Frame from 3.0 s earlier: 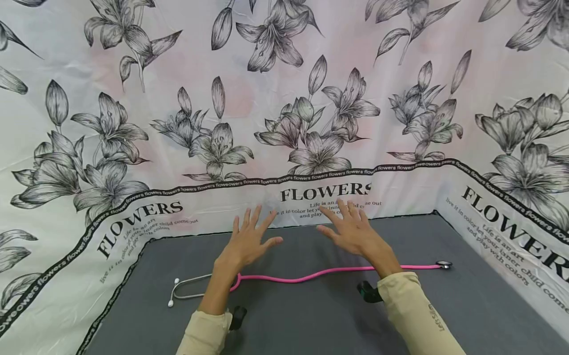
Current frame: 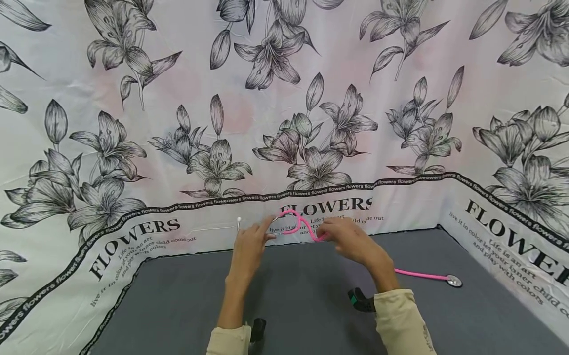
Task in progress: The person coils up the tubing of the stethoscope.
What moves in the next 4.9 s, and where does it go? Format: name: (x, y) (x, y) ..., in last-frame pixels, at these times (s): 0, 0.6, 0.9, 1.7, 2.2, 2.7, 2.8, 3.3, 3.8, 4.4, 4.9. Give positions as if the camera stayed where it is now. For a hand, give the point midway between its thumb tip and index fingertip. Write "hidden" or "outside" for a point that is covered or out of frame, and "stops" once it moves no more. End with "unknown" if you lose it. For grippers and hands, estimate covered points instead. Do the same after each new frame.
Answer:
pink stethoscope: (315, 237) (307, 249) (307, 247) (304, 246) (308, 243) (316, 249) (315, 248) (306, 237) (301, 230) (290, 229) (299, 236)
left hand: (280, 227) (307, 242) (309, 241) (302, 236) (301, 247) (308, 252) (310, 250) (301, 235) (295, 227) (288, 225) (303, 231)
right hand: (326, 237) (303, 246) (300, 244) (300, 238) (308, 228) (318, 230) (318, 231) (306, 236) (298, 243) (295, 259) (307, 239)

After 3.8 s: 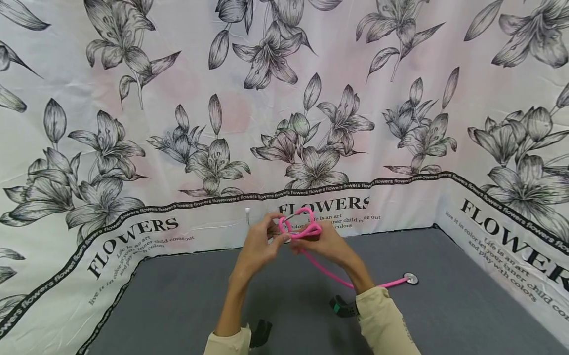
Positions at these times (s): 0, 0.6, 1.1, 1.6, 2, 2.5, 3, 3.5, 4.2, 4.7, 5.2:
pink stethoscope: (299, 229) (288, 227) (297, 234) (301, 231) (306, 236) (314, 244) (307, 229) (293, 219) (291, 227) (303, 237) (307, 244)
left hand: (293, 226) (285, 223) (301, 229) (303, 227) (306, 234) (310, 239) (306, 225) (292, 215) (291, 224) (305, 237) (310, 248)
right hand: (296, 241) (292, 257) (304, 238) (305, 226) (311, 222) (320, 225) (316, 227) (298, 242) (302, 248) (312, 227) (313, 232)

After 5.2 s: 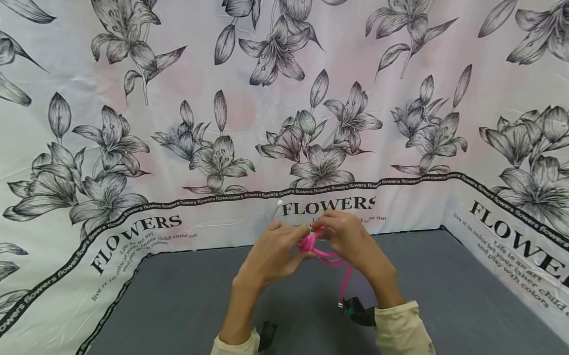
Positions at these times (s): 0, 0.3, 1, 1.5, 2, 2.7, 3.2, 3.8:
pink stethoscope: (313, 245) (318, 250) (319, 240) (302, 219) (297, 218) (312, 234) (316, 249) (318, 239)
left hand: (316, 248) (319, 254) (314, 247) (301, 225) (300, 217) (317, 238) (320, 249) (320, 235)
right hand: (319, 232) (324, 236) (324, 231) (310, 242) (313, 249) (322, 231) (327, 231) (328, 231)

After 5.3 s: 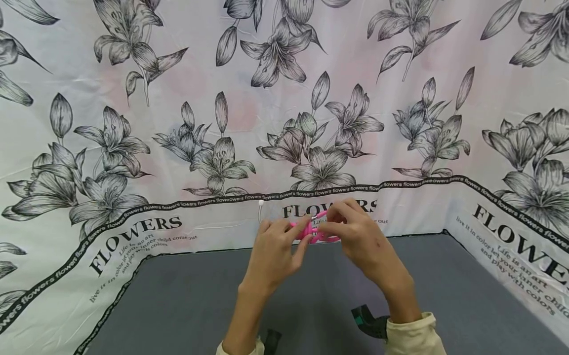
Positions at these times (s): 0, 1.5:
right hand: (331, 229) (330, 217)

